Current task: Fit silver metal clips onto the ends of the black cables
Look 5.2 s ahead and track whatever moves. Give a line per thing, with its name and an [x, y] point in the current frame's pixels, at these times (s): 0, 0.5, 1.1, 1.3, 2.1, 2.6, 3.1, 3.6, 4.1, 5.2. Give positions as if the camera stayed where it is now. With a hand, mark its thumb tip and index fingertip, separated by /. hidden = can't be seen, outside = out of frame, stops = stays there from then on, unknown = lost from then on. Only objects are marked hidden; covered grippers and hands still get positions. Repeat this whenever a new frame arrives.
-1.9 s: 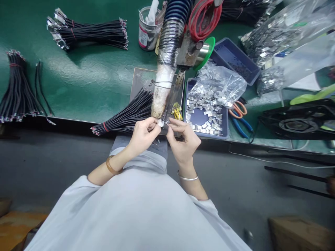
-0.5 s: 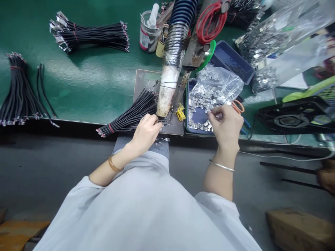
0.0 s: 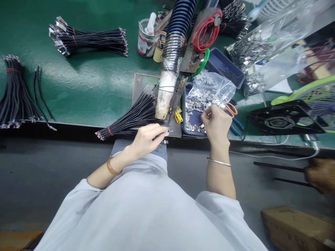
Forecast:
silver metal clip: [203, 114] [168, 127] [170, 129] [169, 129] [168, 128] [175, 127] [170, 127] [173, 123] stops
thin white stick: hidden hidden hidden hidden hidden [177, 120] [180, 116] [182, 117] [181, 116] [179, 114]
right hand: [204, 113]/[205, 117] [170, 129]/[169, 131] [171, 132]/[168, 133] [169, 131]/[168, 134] [167, 131]/[168, 132] [179, 133]/[176, 132] [174, 133]/[174, 135] [173, 133]/[171, 138] [171, 133]/[170, 139] [171, 131]/[170, 134]

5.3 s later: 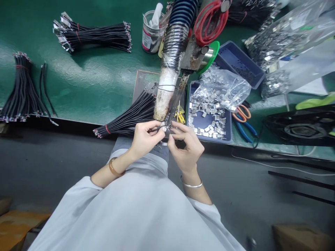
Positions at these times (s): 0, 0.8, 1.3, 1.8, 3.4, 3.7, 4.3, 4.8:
black cable: [155, 129] [155, 132] [155, 131] [158, 136] [155, 129] stops
silver metal clip: [171, 126] [171, 128] [170, 129] [170, 135] [171, 126] [170, 124] [170, 127] [169, 127]
thin white stick: [178, 114] [179, 112] [177, 116] hidden hidden hidden [199, 130] hidden
left hand: [165, 130]/[167, 132] [163, 131]/[169, 130] [163, 132]/[169, 131] [163, 136]/[166, 140] [167, 130]/[168, 131] [166, 129]/[167, 131] stops
right hand: [170, 134]/[169, 138] [170, 134]/[169, 139] [169, 134]/[168, 139] [172, 129]/[174, 133] [169, 132]/[169, 135] [169, 130]/[168, 133] [194, 141]/[191, 145] [197, 144]/[205, 140]

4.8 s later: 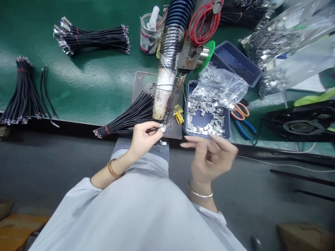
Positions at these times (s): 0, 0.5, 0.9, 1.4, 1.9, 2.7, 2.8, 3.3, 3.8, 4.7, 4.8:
silver metal clip: hidden hidden hidden [204, 114] [165, 129] [165, 131] [165, 131] [166, 131] [163, 131] [176, 127] [174, 130]
left hand: [163, 129]/[164, 131] [163, 131]/[165, 133] [161, 133]/[160, 137] [161, 131]/[161, 135] [165, 133]/[162, 136] [163, 134]/[164, 138] [162, 134]/[163, 139] [162, 134]/[161, 140] [164, 138]/[163, 142] [163, 137]/[164, 139] [163, 136]/[165, 137]
right hand: [196, 142]/[203, 138] [173, 132]/[172, 134] [210, 115]/[212, 120] [202, 116]/[203, 118] [167, 131]/[165, 134] [168, 134]/[164, 136] [167, 134]/[164, 136] [167, 134]/[164, 135] [165, 134]/[161, 134] [178, 133]/[173, 133] [178, 136]/[173, 135]

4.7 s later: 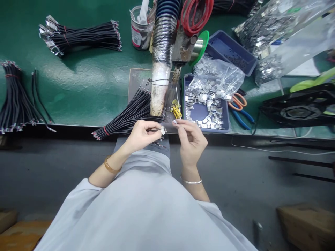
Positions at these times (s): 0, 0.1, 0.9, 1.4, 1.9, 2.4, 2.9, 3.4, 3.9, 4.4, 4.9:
silver metal clip: [174, 123] [173, 126] [168, 120] [168, 120] [168, 125] [166, 120] [167, 122] [166, 125] [167, 125] [165, 124] [167, 121]
left hand: [162, 134]/[163, 135] [163, 132]/[164, 134] [163, 125]/[164, 126] [162, 125]/[165, 127] [161, 128]/[164, 128] [163, 125]/[165, 125] [163, 125]/[166, 126] [162, 127]/[162, 129] [161, 127]/[164, 129] [161, 129]/[164, 132] [163, 124]/[164, 127]
right hand: [177, 128]/[172, 129] [178, 131]/[172, 130] [166, 127]/[163, 130] [165, 128]/[162, 132] [182, 130]/[180, 127] [168, 126]/[165, 129] [169, 126]/[167, 131] [171, 124]/[170, 127] [191, 130]/[194, 125] [169, 127]/[167, 130] [168, 125]/[167, 128]

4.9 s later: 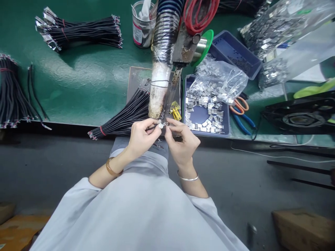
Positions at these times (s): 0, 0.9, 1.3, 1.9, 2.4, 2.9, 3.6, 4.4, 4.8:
black cable: [151, 128] [150, 128] [152, 130] [148, 132] [150, 132] [150, 128] [150, 130] [151, 140] hidden
silver metal clip: [165, 123] [165, 124] [166, 127] [166, 130] [166, 132] [165, 124] [165, 125] [164, 142] hidden
left hand: [161, 126]/[162, 129] [160, 126]/[162, 130] [160, 129]/[163, 132] [156, 133]/[155, 143] [158, 135]/[159, 138] [160, 127]/[159, 131] [159, 127]/[161, 132] [146, 122]/[147, 125] [149, 123]/[149, 126]
right hand: [167, 128]/[165, 131] [166, 129]/[164, 132] [168, 128]/[168, 132] [168, 132]/[165, 133] [187, 132]/[186, 131] [166, 129]/[165, 132] [166, 130]/[166, 136] [204, 106]/[209, 110] [201, 111]/[205, 114]

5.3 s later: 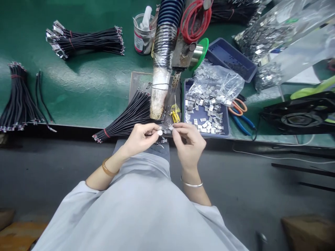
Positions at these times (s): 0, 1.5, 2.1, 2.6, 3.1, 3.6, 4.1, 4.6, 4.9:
left hand: [162, 132]/[162, 136] [165, 136]/[160, 137] [165, 129]/[164, 131] [165, 126]/[164, 129] [166, 129]/[166, 130] [162, 129]/[166, 130] [162, 130]/[165, 132] stops
right hand: [173, 130]/[172, 133] [173, 134]/[170, 135] [167, 133]/[166, 137] [167, 130]/[165, 135] [168, 129]/[166, 132] [166, 128]/[167, 132] [167, 131]/[167, 136] [166, 129]/[166, 133] [170, 130]/[171, 134]

